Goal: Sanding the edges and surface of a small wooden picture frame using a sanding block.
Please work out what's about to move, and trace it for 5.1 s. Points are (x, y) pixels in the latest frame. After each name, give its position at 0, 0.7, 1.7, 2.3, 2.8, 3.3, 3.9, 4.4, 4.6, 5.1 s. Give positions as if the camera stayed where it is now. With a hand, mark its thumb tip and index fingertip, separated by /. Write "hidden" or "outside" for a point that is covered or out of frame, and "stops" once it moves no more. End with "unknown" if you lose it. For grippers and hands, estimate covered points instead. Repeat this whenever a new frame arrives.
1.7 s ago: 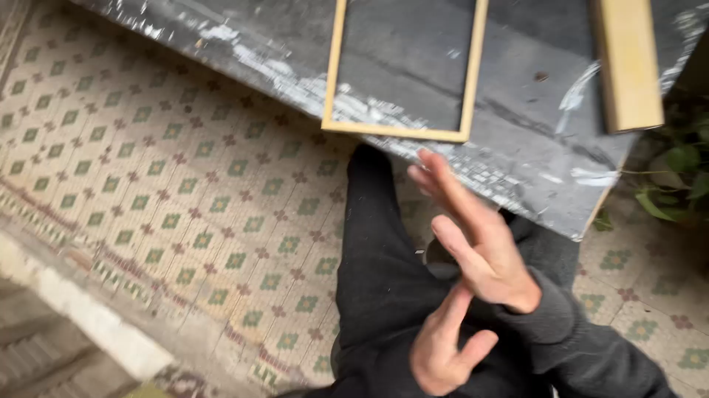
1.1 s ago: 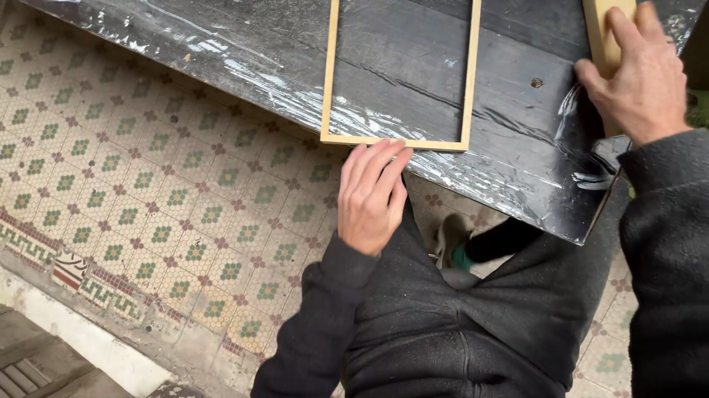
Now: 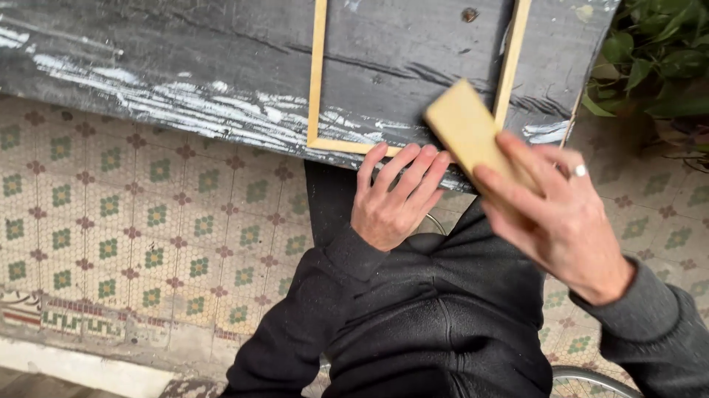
rectangular wooden picture frame: (412, 66) (422, 54) (423, 44) (423, 46) (424, 45) (420, 59) (422, 52) (424, 55) (420, 63) (424, 56)
wooden sanding block: (496, 166) (545, 157) (511, 181) (536, 179) (509, 177) (493, 156) (504, 174) (509, 177) (530, 150) (544, 150)
right hand: (489, 218)/(482, 172) (527, 188)/(535, 144) (497, 216)/(496, 180) (519, 213)/(519, 171) (489, 205)/(491, 169) (484, 186)/(481, 145) (488, 202)/(487, 165) (499, 200)/(500, 164) (512, 174)/(518, 135) (527, 178)/(531, 141)

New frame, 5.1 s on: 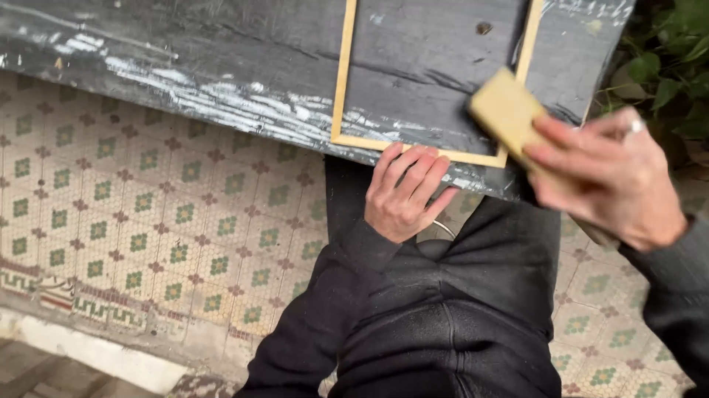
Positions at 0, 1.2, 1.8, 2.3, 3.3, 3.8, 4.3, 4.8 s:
wooden sanding block: (545, 157) (514, 169) (517, 174) (517, 168) (525, 166) (487, 153) (526, 124) (541, 169)
right hand: (536, 186)/(538, 150) (504, 201)/(505, 164) (500, 201)/(503, 162) (506, 204)/(509, 162) (517, 199)/(521, 159) (481, 187)/(479, 149) (512, 154)/(525, 112) (537, 205)/(537, 161)

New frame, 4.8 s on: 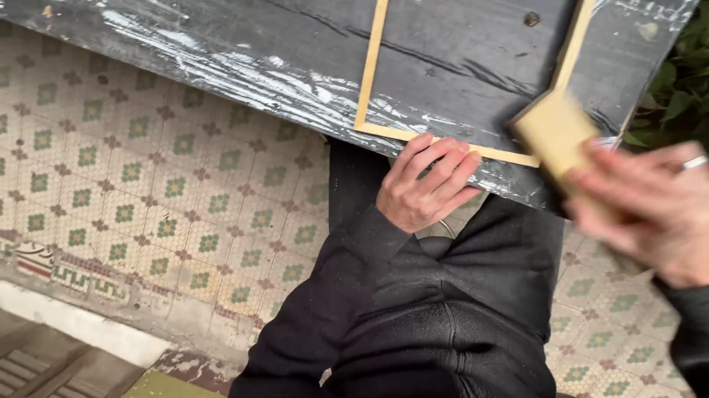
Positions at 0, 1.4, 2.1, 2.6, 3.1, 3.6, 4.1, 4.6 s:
rectangular wooden picture frame: (468, 66) (465, 60) (461, 55) (471, 59) (472, 56) (466, 46) (462, 44) (470, 50)
wooden sanding block: (584, 180) (580, 170) (541, 172) (583, 145) (605, 157) (563, 180) (531, 176) (566, 147)
right hand: (574, 218)/(581, 172) (573, 207)/(575, 161) (530, 205)/(530, 172) (569, 182)/(579, 132) (540, 200)/(540, 151) (553, 219)/(552, 181) (521, 215)/(521, 176) (549, 186)/(561, 138)

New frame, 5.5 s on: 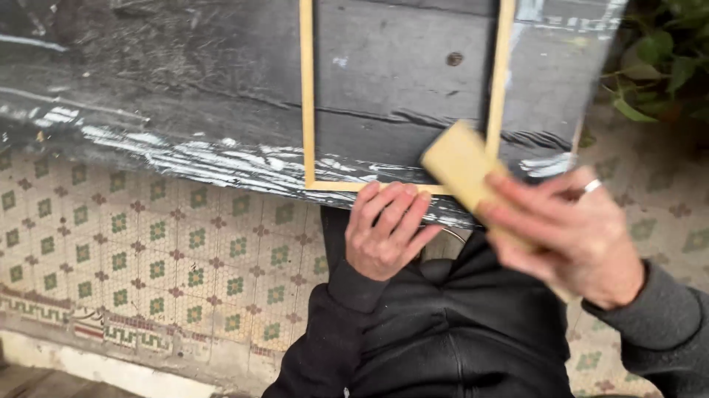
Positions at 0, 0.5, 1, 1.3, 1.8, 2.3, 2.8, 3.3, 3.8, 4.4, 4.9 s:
rectangular wooden picture frame: (403, 88) (442, 28) (403, 92) (375, 96) (367, 98) (364, 93) (363, 99) (366, 102) (374, 93) (371, 86) (381, 95)
wooden sanding block: (502, 210) outside (690, 224) (561, 170) (553, 180) (531, 193) (512, 204) (507, 186) (546, 161) (520, 165) (569, 184)
left hand: (436, 222)/(424, 195) (582, 12)/outside (415, 210)/(431, 185) (456, 237)/(446, 189) (462, 222)/(436, 186) (461, 218)/(436, 185) (463, 222)/(436, 189) (467, 225)/(443, 191) (473, 234)/(447, 193) (474, 232)/(446, 190) (474, 228)/(446, 186)
right hand: (498, 243)/(489, 205) outside (705, 241)/outside (538, 203)/(545, 160) (535, 221)/(519, 184) (530, 227)/(519, 195) (510, 230)/(505, 195) (517, 208)/(517, 171) (537, 208)/(544, 169) (525, 197)/(527, 161) (547, 225)/(546, 187)

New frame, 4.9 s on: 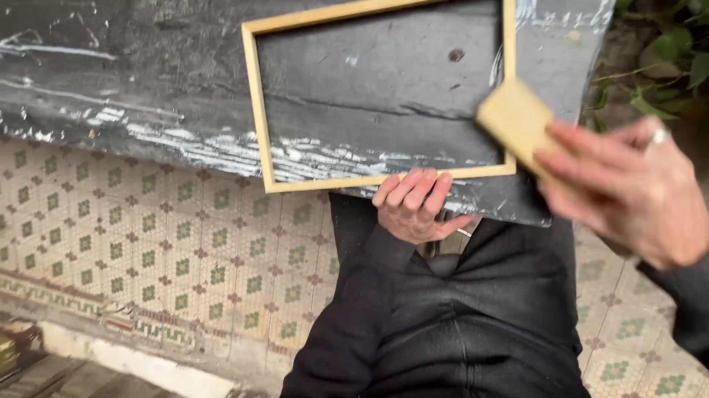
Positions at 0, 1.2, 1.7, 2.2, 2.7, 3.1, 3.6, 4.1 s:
rectangular wooden picture frame: (383, 93) (374, 94) (381, 95) (369, 103) (367, 103) (369, 103) (366, 105) (397, 77)
wooden sanding block: (556, 166) (530, 145) (551, 160) (524, 189) (498, 187) (547, 201) (515, 203) hidden
left hand: (475, 214)/(444, 173) (472, 216)/(441, 178) (469, 218)/(439, 177) (466, 220)/(433, 185) (467, 226)/(432, 191) (466, 222)/(431, 188) (469, 221)/(431, 188) (540, 72)/(502, 37)
right hand: (538, 205)/(534, 170) (533, 193)/(529, 154) (536, 228)/(515, 189) (514, 209)/(497, 173) (524, 208)/(511, 169) (545, 217)/(524, 191) (551, 224)/(542, 191) unknown

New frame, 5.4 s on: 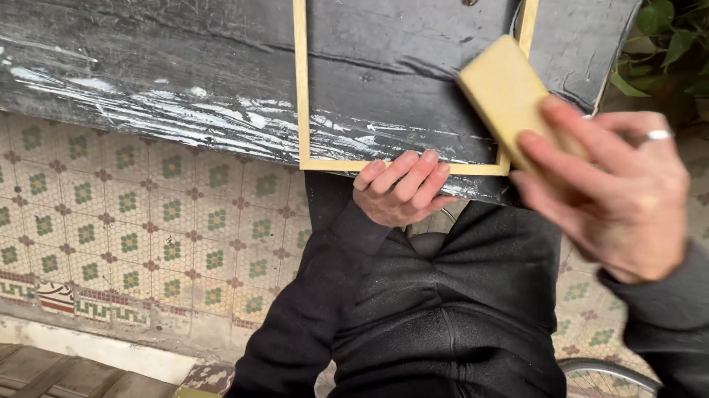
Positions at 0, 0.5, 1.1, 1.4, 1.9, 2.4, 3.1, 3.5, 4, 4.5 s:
rectangular wooden picture frame: (412, 72) (412, 67) (413, 66) (412, 51) (411, 43) (405, 55) stops
wooden sanding block: (541, 144) (548, 175) (545, 167) (553, 149) (536, 186) (493, 183) (542, 177) (519, 144) (546, 167) (510, 194)
right hand: (520, 192)/(519, 152) (524, 209)/(523, 162) (516, 201)/(522, 157) (520, 189)/(527, 146) (522, 203)/(528, 162) (499, 203)/(508, 161) (522, 208)/(524, 159) (508, 201)/(512, 150) (519, 201)/(519, 155) (514, 208)/(516, 166)

